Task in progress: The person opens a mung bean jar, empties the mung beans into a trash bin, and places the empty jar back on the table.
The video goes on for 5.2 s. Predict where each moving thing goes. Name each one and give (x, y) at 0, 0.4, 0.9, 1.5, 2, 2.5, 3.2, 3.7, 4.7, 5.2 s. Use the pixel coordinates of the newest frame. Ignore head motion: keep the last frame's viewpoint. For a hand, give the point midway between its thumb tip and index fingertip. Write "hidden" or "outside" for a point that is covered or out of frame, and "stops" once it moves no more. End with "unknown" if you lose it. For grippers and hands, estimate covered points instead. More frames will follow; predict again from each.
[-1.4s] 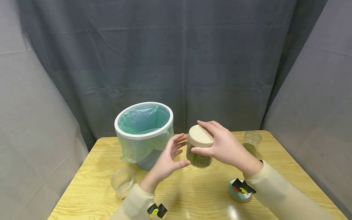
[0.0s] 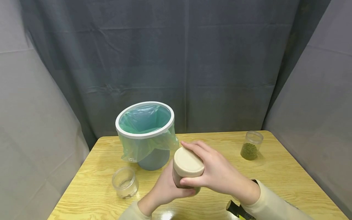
clear glass jar of mung beans: (186, 174) (184, 170) (183, 173) (182, 176) (181, 181) (181, 187) (181, 179) (181, 178) (182, 186) (182, 187)
beige screw lid: (189, 162) (190, 161) (191, 165) (191, 167) (189, 170) (189, 172) (190, 171) (190, 170) (192, 177) (193, 178)
left hand: (197, 170) (193, 170) (193, 171) (193, 174) (191, 177) (190, 178) (191, 177) (189, 176) (190, 182) (190, 183)
right hand: (185, 160) (187, 159) (188, 159) (187, 161) (185, 165) (186, 169) (188, 166) (189, 165) (191, 176) (194, 178)

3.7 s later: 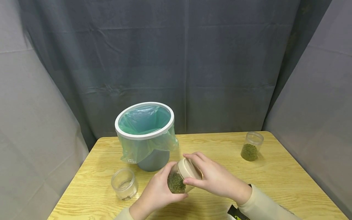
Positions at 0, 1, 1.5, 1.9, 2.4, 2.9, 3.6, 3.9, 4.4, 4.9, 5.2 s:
clear glass jar of mung beans: (180, 179) (181, 188) (181, 189) (180, 182) (181, 182) (181, 186) (182, 191) (181, 190) (180, 185) (181, 188) (180, 191)
beige screw lid: (190, 171) (192, 178) (192, 180) (190, 173) (191, 174) (192, 178) (193, 182) (193, 181) (191, 177) (192, 180) (192, 184)
left hand: (189, 177) (190, 184) (190, 184) (189, 180) (189, 179) (189, 184) (190, 187) (190, 186) (189, 183) (189, 185) (188, 188)
right hand: (189, 166) (191, 177) (194, 179) (194, 166) (192, 167) (192, 174) (196, 181) (195, 178) (195, 173) (194, 176) (195, 181)

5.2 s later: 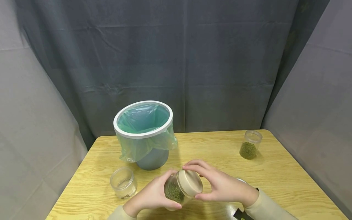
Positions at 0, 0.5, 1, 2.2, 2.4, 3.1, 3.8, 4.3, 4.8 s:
clear glass jar of mung beans: (179, 189) (178, 191) (177, 186) (179, 189) (178, 188) (173, 177) (167, 177) stops
beige screw lid: (190, 183) (190, 184) (188, 177) (191, 180) (193, 178) (215, 163) (246, 171) (261, 181) (263, 185)
left hand: (187, 186) (186, 186) (185, 182) (187, 184) (186, 183) (179, 174) (174, 173) stops
right hand: (194, 180) (194, 183) (193, 175) (194, 177) (197, 175) (216, 161) (244, 167) (259, 177) (261, 181)

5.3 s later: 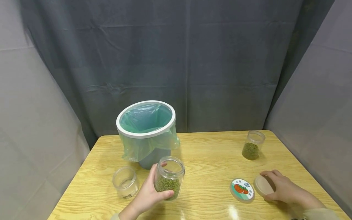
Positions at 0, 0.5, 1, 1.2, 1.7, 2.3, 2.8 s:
clear glass jar of mung beans: (169, 178) (168, 177) (166, 175) (165, 175) (162, 172) (147, 155) (136, 143)
left hand: (175, 174) (174, 172) (172, 171) (170, 170) (166, 169) (152, 151) (142, 140)
right hand: (264, 182) (260, 175) (249, 165) (247, 161) (242, 148) (228, 134) (212, 124)

